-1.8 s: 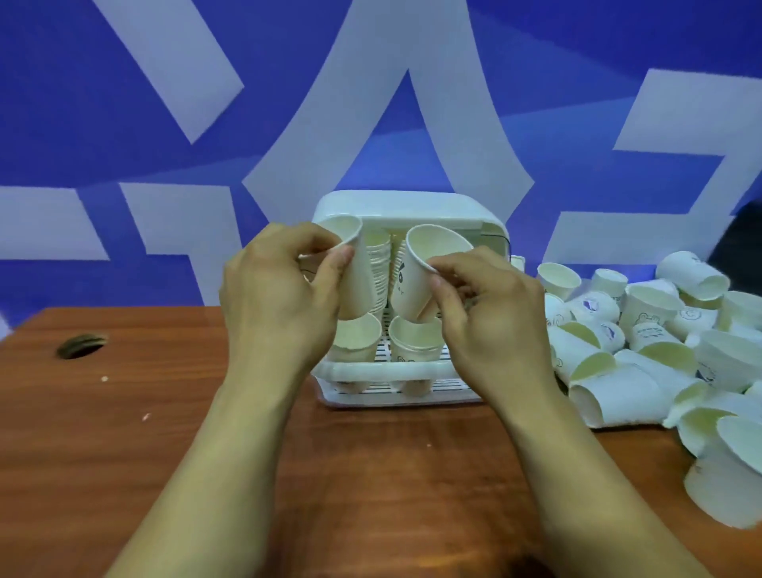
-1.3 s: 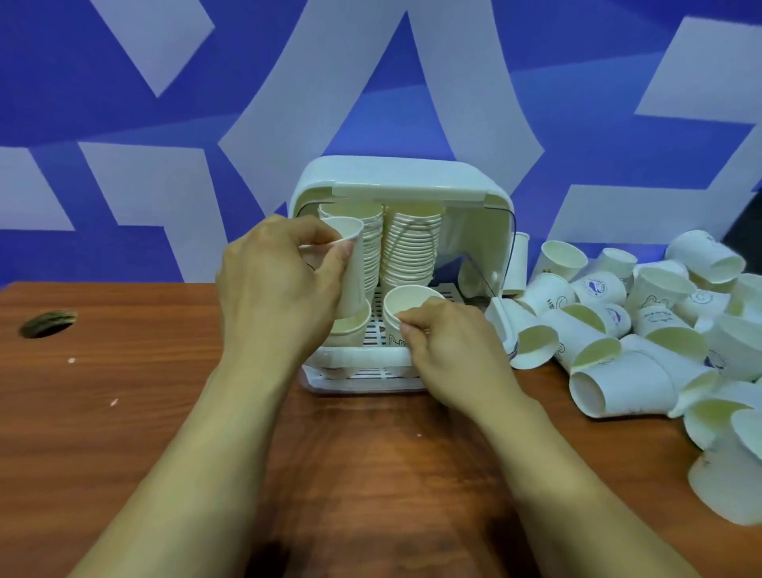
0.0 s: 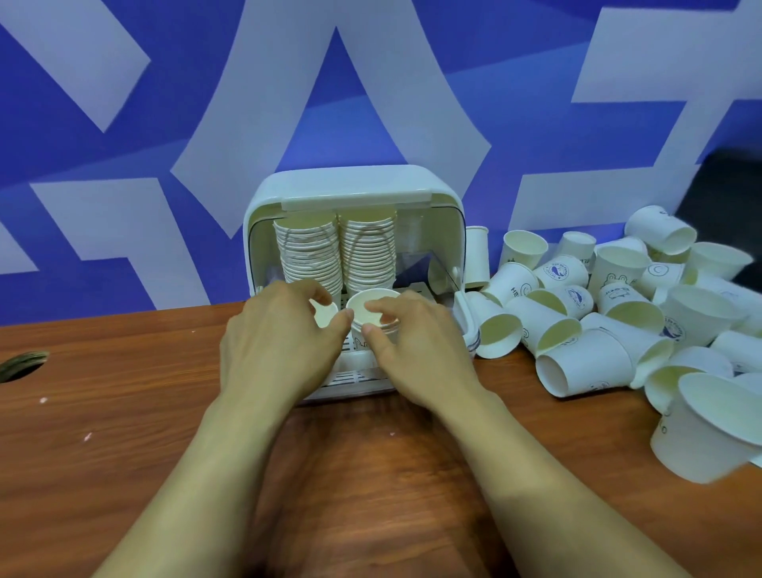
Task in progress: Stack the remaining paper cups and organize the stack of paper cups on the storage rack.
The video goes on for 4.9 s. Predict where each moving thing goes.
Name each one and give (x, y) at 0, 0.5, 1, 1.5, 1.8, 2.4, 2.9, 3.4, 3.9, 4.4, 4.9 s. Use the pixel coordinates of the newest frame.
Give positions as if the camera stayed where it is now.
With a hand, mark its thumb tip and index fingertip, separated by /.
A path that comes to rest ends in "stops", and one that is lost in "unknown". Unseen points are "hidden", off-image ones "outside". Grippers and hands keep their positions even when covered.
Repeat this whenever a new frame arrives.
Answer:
paper cup with hello print: (707, 427) (707, 427) (707, 427) (691, 413) (657, 379) (352, 266) (273, 242) (300, 260) (304, 292) (317, 312) (309, 318)
paper cup with blue whale logo: hidden outside outside outside outside (474, 289) (395, 246) (381, 302) (381, 304) (382, 303) (385, 313)
left hand: (350, 299)/(331, 293) (546, 364)/(535, 369) outside outside/(741, 460) (727, 425)/(708, 435) (356, 266)/(333, 296) (266, 240)/(257, 265) (295, 258)/(292, 259) (311, 295)/(301, 321) (344, 320)/(323, 334) (422, 305)/(421, 307)
right hand: (366, 322)/(366, 302) (518, 381)/(500, 344) outside outside outside (477, 294)/(488, 312) (407, 248)/(407, 208) (380, 320)/(357, 297) (369, 327)/(352, 300) (368, 325)/(356, 298) (442, 340)/(421, 297)

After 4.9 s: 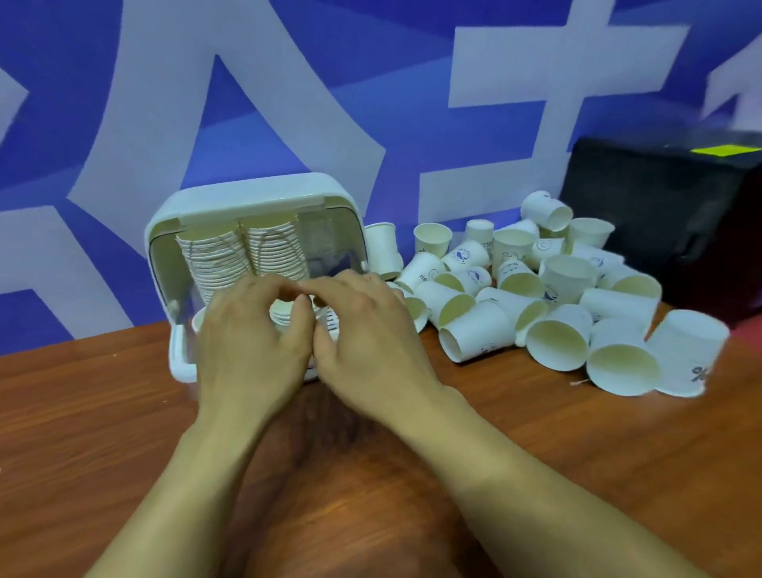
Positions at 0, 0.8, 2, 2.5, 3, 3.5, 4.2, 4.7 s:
white paper cup: (479, 331) (502, 327) (457, 324) (447, 324) (438, 304) (319, 293) (186, 265) (207, 282)
paper cup with hello smiley: (560, 337) (559, 326) (534, 312) (511, 328) (509, 336) (425, 306) (297, 250) (294, 299)
left hand: (300, 293)/(303, 296) (505, 334)/(512, 297) (478, 344)/(457, 342) (469, 348)/(450, 346) (460, 329)/(442, 331) (324, 306)/(317, 310) (178, 262)/(177, 266) (208, 280)/(206, 287)
right hand: (317, 321)/(297, 286) (557, 357)/(548, 334) (548, 365)/(558, 327) (528, 387)/(516, 350) (521, 359)/(524, 353) (428, 331)/(427, 326) (291, 255)/(279, 239) (279, 314)/(268, 302)

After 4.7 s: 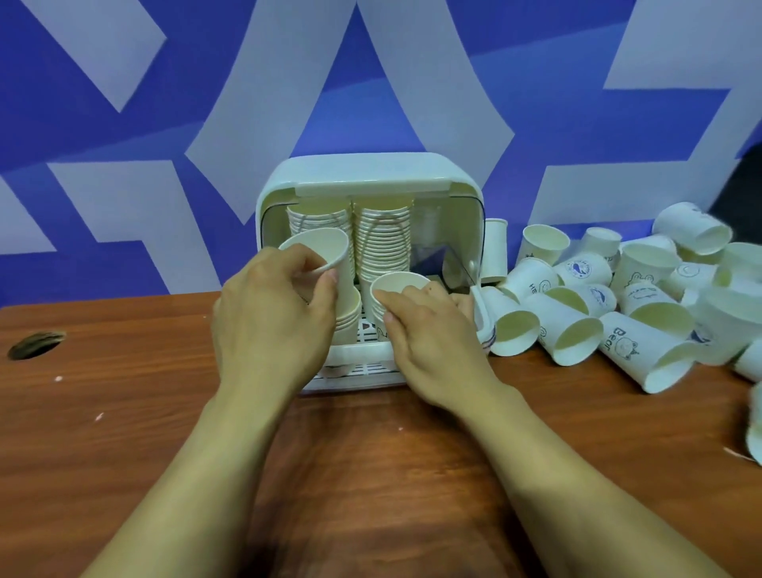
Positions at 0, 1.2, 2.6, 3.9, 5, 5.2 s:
white paper cup: (323, 265) (340, 303) hidden hidden hidden (344, 307)
white printed paper cup: (755, 427) (755, 427) (752, 432) (756, 426) (705, 352) (711, 366)
left hand: (329, 265)/(325, 271) (364, 319)/(342, 328) outside outside outside outside/(752, 421)
right hand: (389, 311)/(374, 294) (376, 324)/(378, 292) outside outside outside outside

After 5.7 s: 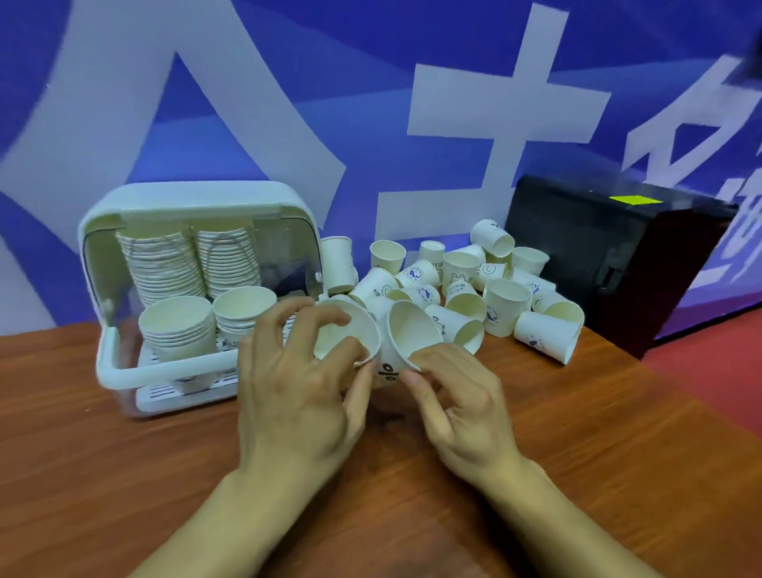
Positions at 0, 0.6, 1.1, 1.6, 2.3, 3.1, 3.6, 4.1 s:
white printed paper cup: (346, 334) (106, 228) (152, 250) (186, 306) (182, 311) (184, 317) stops
paper cup with percent sign: (405, 340) (232, 215) (239, 302) (243, 303) (240, 303) (246, 307) stops
left hand: (367, 355)/(356, 360) (84, 218)/(109, 202) (143, 242)/(160, 228) (192, 310)/(205, 308) (205, 340)/(194, 333) (329, 344)/(337, 330) (396, 339)/(384, 283) (391, 325)/(379, 304)
right hand: (409, 362)/(406, 365) (236, 222)/(250, 250) (230, 311)/(253, 330) (223, 322)/(251, 326) (226, 329)/(250, 327) (407, 345)/(419, 320) (399, 366)/(396, 307) (391, 358)/(391, 310)

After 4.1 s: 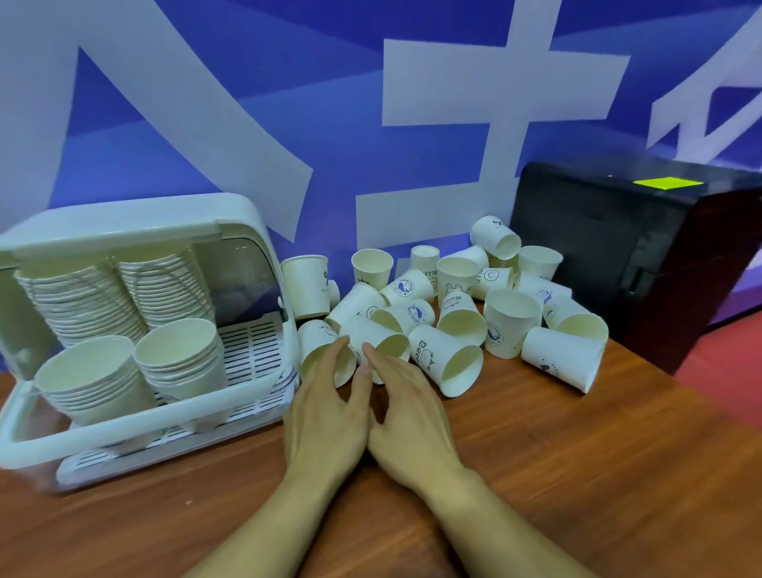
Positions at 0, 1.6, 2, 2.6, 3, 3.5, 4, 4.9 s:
paper cup with bear print: (323, 350) (336, 339) (242, 331) (34, 315) outside (15, 316) (29, 324) (61, 355)
paper cup with cartoon print: (376, 343) (416, 328) (362, 319) (260, 303) (170, 302) (181, 334) stops
left hand: (361, 360)/(348, 332) (346, 367)/(308, 309) unknown
right hand: (364, 399)/(363, 340) (407, 353)/(401, 320) unknown

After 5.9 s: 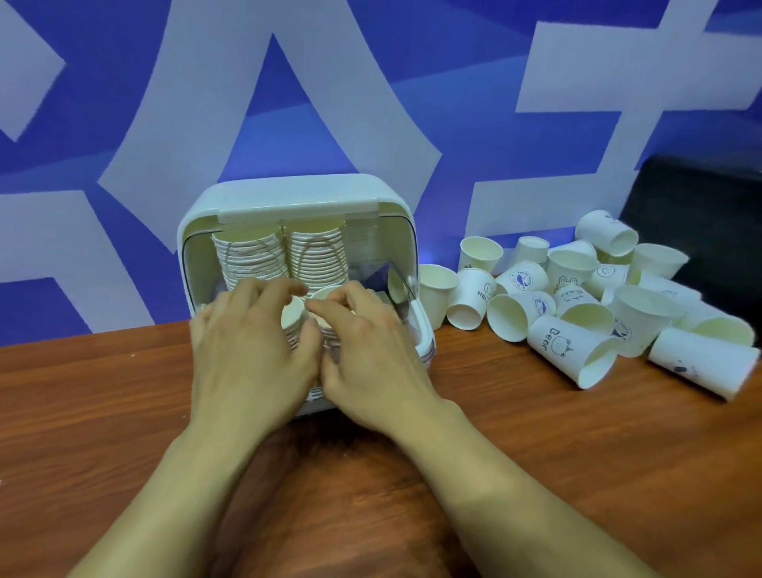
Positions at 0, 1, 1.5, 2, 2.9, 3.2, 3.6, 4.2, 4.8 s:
paper cup with blue whale logo: (520, 315) (520, 315) (520, 315) (520, 315) (515, 290) (413, 323) (393, 334) (242, 269) (257, 270)
paper cup with bear print: (571, 350) (571, 350) (571, 342) (578, 340) (581, 333) (520, 349) (508, 351) (386, 326) (335, 287)
left hand: (311, 317)/(309, 293) (543, 400)/(552, 360) (545, 331)/(539, 308) (555, 329)/(539, 311) (547, 327)/(553, 274) (437, 352)/(434, 328) (395, 352)/(394, 333) (185, 247)/(200, 225) (214, 249)/(228, 229)
right hand: (319, 340)/(308, 302) (575, 349)/(577, 326) (563, 359)/(570, 332) (554, 364)/(556, 341) (570, 355)/(586, 304) (532, 375)/(534, 332) (519, 375)/(525, 335) (375, 362)/(383, 315) (332, 287)/(327, 256)

